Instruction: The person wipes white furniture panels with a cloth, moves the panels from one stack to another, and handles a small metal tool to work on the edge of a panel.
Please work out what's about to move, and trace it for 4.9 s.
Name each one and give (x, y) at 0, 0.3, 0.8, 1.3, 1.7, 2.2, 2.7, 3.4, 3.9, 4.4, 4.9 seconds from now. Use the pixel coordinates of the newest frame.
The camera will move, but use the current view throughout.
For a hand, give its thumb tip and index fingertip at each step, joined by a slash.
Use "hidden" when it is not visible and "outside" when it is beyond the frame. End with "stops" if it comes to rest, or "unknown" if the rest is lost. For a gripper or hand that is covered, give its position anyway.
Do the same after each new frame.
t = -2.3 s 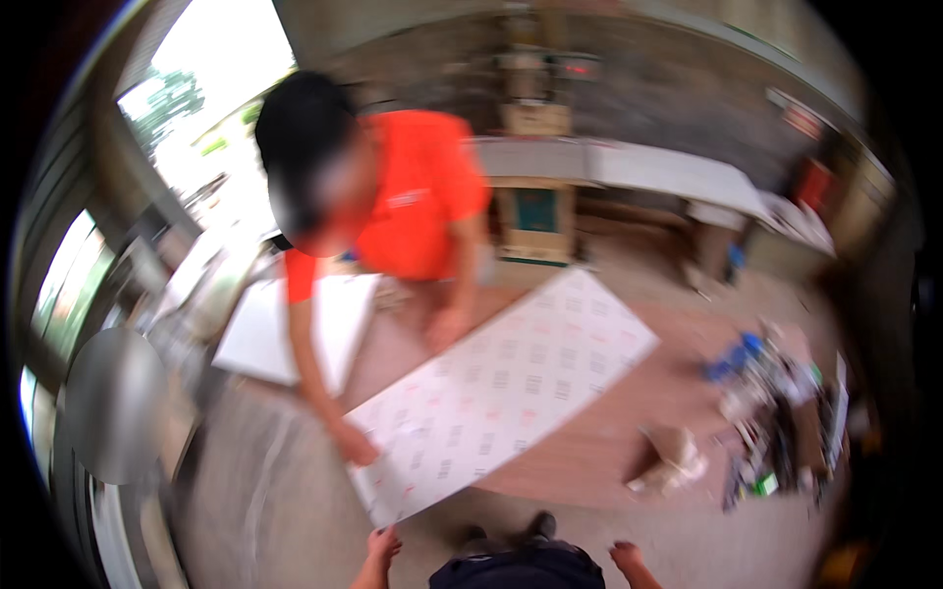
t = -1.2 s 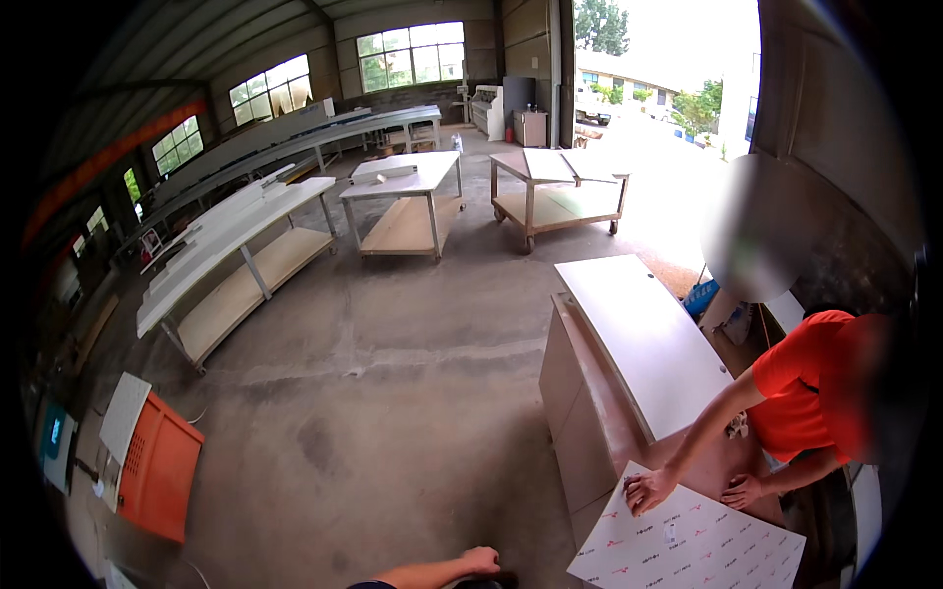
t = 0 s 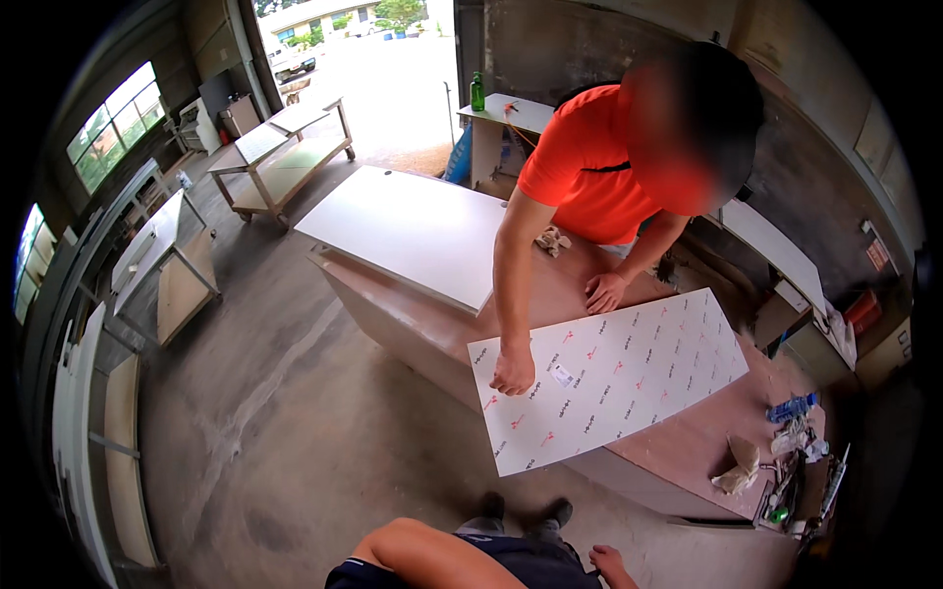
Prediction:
right hand: (592, 553)/(595, 548) (580, 546)/(586, 539) (588, 558)/(593, 551) (581, 565)/(587, 560) outside/(600, 585) outside outside (768, 518)/(765, 515) (756, 525)/(749, 533) (737, 577)/(731, 580) (737, 564)/(732, 567)

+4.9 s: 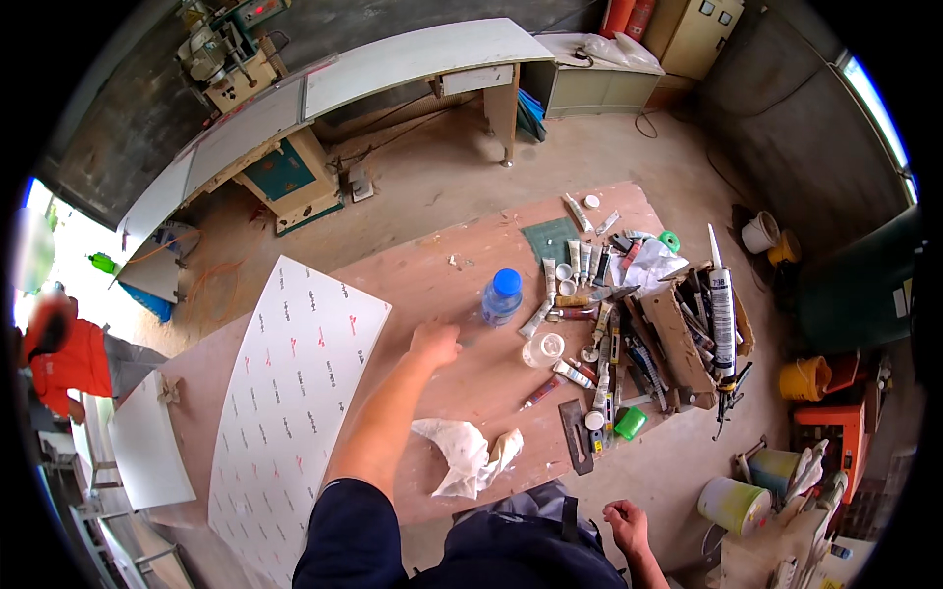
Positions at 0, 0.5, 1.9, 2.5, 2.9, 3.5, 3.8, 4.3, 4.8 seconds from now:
long snap-off knife blade: (474, 345) (484, 404) (567, 584) (619, 553) (679, 517) (694, 496) (693, 463) hidden hidden
clear plastic blade case: (601, 398) (601, 398) (601, 398) (601, 398) (601, 398) (611, 433) (645, 437) (582, 472) (547, 492)
left hand: (458, 349)/(452, 341) (486, 389)/(478, 399) (501, 527)/(506, 528) (517, 472)/(507, 475) (593, 437)/(591, 436) (592, 429)/(599, 424) (617, 442)/(626, 429) (563, 481)/(570, 466) (529, 498)/(529, 486)
right hand: (608, 511)/(606, 512) (587, 492)/(585, 489) (600, 574)/(597, 581) (632, 563)/(637, 564) (674, 541)/(678, 540) (680, 519)/(682, 518) (682, 490)/(685, 490) (609, 488)/(619, 474) (590, 453)/(594, 430)

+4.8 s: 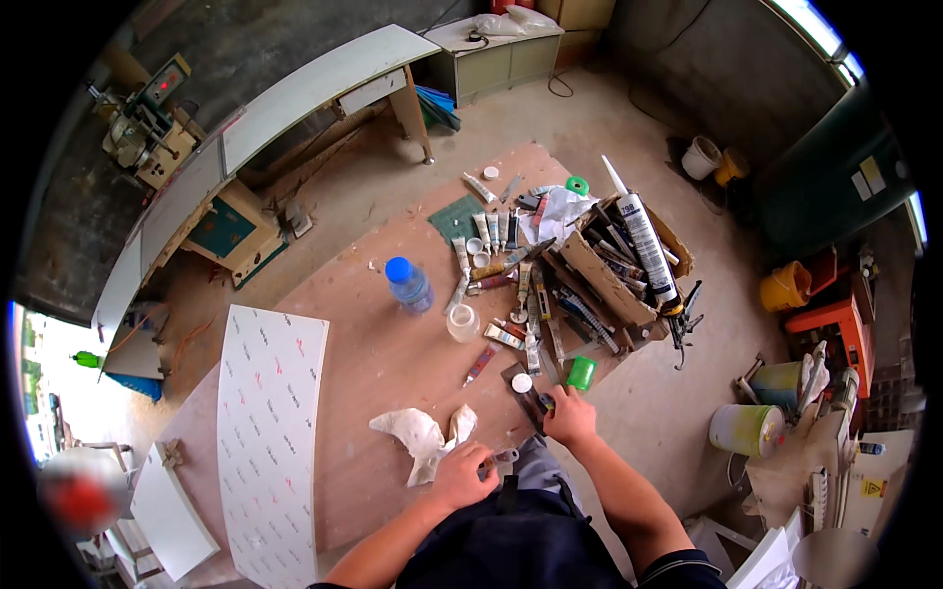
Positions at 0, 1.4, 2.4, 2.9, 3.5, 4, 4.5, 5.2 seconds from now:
dark metal scraper blade: hidden (540, 393) (548, 441) (530, 440) hidden hidden hidden hidden
clear plastic blade case: (501, 458) (486, 460) (486, 433) (481, 437) (476, 460) (469, 446) (487, 464) (491, 400)
yellow-labelled blade case cap: (547, 403) (547, 403) (547, 403) (547, 403) (547, 403) (505, 432) (501, 460) (467, 409)
left hand: (493, 468)/(490, 456) (479, 472)/(475, 459) (469, 443)/(471, 425) (470, 446)/(473, 432) (467, 472)/(462, 454) (464, 463)/(460, 445) (492, 472)/(492, 452) (477, 360)/(445, 326)
right hand: (554, 412)/(552, 389) (552, 397)/(557, 397) (586, 441)/(585, 437) (568, 446)/(570, 444) (525, 416)/(520, 397) (510, 442)/(501, 420) (501, 470)/(495, 446) (520, 383)/(521, 361)

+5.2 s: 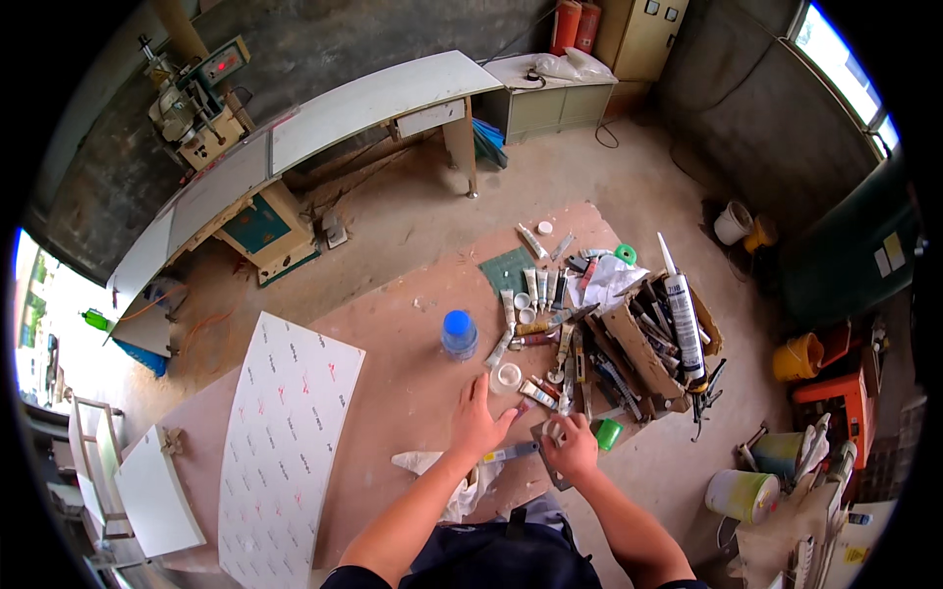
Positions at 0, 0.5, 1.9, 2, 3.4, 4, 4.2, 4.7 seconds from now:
white bottle cap: (556, 430) (508, 376) hidden hidden hidden (513, 378) stops
left hand: (510, 413)/(484, 376) (513, 403)/(503, 371) (498, 396)/(495, 375) (498, 395)/(496, 376) (520, 393)/(505, 363) (499, 415)/(470, 384) (530, 464)/(532, 447) (735, 460)/(739, 453)
right hand: (546, 439)/(550, 419) (515, 398)/(510, 372) (493, 398)/(497, 384) (494, 398)/(496, 384) (502, 395)/(517, 372) (541, 445)/(537, 409) (617, 501)/(614, 483) (723, 469)/(722, 464)

